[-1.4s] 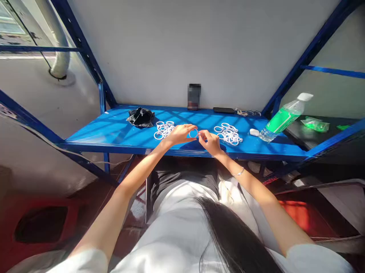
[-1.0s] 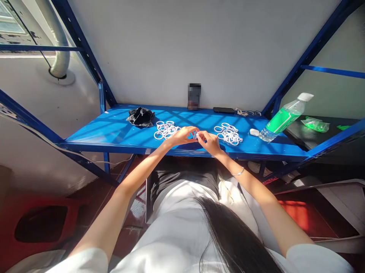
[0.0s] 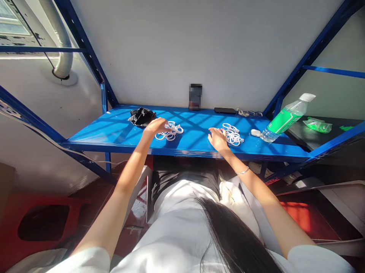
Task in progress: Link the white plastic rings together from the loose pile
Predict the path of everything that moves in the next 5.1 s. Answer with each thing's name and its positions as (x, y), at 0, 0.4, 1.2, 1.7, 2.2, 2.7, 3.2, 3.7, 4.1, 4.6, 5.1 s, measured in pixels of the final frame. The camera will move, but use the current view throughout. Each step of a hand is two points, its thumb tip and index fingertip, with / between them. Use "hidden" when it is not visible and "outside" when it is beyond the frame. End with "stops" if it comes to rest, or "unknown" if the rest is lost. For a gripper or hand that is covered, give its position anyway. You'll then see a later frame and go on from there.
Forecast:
white plastic ring: (217, 130) (205, 133) (199, 137) (199, 138) (196, 137) (198, 134) stops
left hand: (173, 130)/(168, 126) (180, 127)/(177, 125) (196, 142)/(199, 138) (198, 142)/(198, 140) (197, 140)/(197, 136) (200, 132)/(193, 139) (199, 126)/(195, 137) (201, 140)/(201, 130) stops
right hand: (210, 134)/(208, 130) (206, 135)/(201, 133) (201, 137)/(197, 133) (205, 137)/(200, 132) (201, 135)/(199, 133) (201, 134)/(200, 133) (201, 134)/(200, 131) (203, 133)/(203, 132) (203, 133)/(202, 132) (203, 133)/(204, 135) (204, 133)/(205, 136)

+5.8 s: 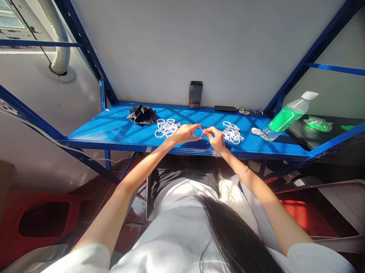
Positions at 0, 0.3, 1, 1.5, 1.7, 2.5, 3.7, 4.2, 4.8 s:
right hand: (204, 131)/(204, 134) (203, 131)/(203, 131) (203, 132)/(201, 129) (203, 133)/(202, 131) (203, 133)/(203, 131) (201, 135)/(202, 125) (202, 134)/(203, 134) stops

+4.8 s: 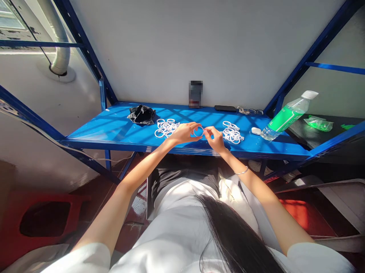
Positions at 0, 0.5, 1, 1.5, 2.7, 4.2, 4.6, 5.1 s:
left hand: (202, 137)/(202, 127) (201, 137)/(202, 128) (201, 137)/(201, 128) (201, 137)/(201, 130) (200, 126)/(197, 141) (198, 137)/(201, 129) stops

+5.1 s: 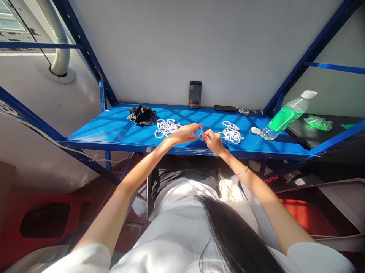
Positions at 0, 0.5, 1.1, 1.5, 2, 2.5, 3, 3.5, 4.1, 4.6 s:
left hand: (199, 137)/(203, 129) (200, 137)/(204, 129) (199, 136)/(202, 127) (200, 136)/(202, 125) (202, 137)/(202, 127) (201, 137)/(202, 127) (200, 136)/(200, 127) (202, 137)/(197, 134) (202, 132)/(200, 138) (202, 129)/(200, 134)
right hand: (203, 134)/(203, 137) (203, 134)/(203, 138) (201, 134)/(200, 133) (202, 134)/(202, 135) (203, 134)/(203, 137) (204, 134)/(203, 139) (201, 134)/(201, 135) (201, 135)/(199, 131) (201, 133)/(200, 132) (203, 131)/(202, 134)

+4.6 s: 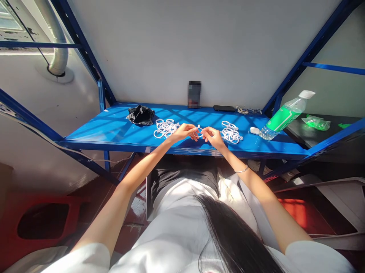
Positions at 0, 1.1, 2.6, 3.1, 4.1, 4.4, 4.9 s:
white plastic ring: (198, 133) (201, 130) (201, 131) (201, 132) (194, 129) (174, 118) (169, 122)
left hand: (201, 128)/(199, 134) (201, 132)/(198, 133) (196, 131)/(196, 130) (195, 131)/(197, 131) (188, 128)/(188, 130) (169, 119)/(169, 121) (164, 123)/(165, 124)
right hand: (202, 131)/(201, 134) (199, 135)/(199, 137) (199, 134)/(200, 126) (198, 134)/(200, 128) (197, 138)/(196, 126) (197, 137)/(196, 130) (198, 137)/(196, 132)

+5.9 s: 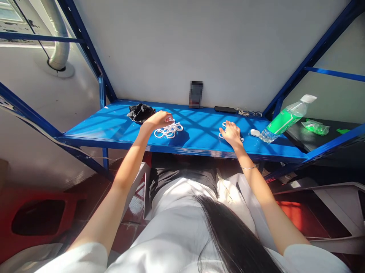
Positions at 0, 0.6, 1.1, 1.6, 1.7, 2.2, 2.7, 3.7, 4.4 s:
white plastic ring: hidden (210, 130) (197, 135) (196, 137) (196, 136) (195, 133) (193, 129) (195, 134) (196, 133)
pile of white plastic rings: (230, 133) (227, 135) (218, 137) (219, 136) (219, 136) (222, 136) (225, 136) stops
left hand: (174, 122)/(172, 121) (178, 125)/(177, 125) (195, 141)/(197, 139) (195, 139)/(194, 139) (195, 138)/(193, 138) (193, 134)/(190, 136) (191, 133)/(189, 135) (198, 138)/(196, 136) (200, 136)/(199, 135)
right hand: (220, 128)/(225, 121) (210, 133)/(208, 132) (200, 139)/(196, 139) (202, 138)/(198, 136) (203, 137)/(198, 135) (206, 134)/(205, 133) (210, 131)/(209, 132) (202, 133)/(201, 136) (201, 134)/(199, 132)

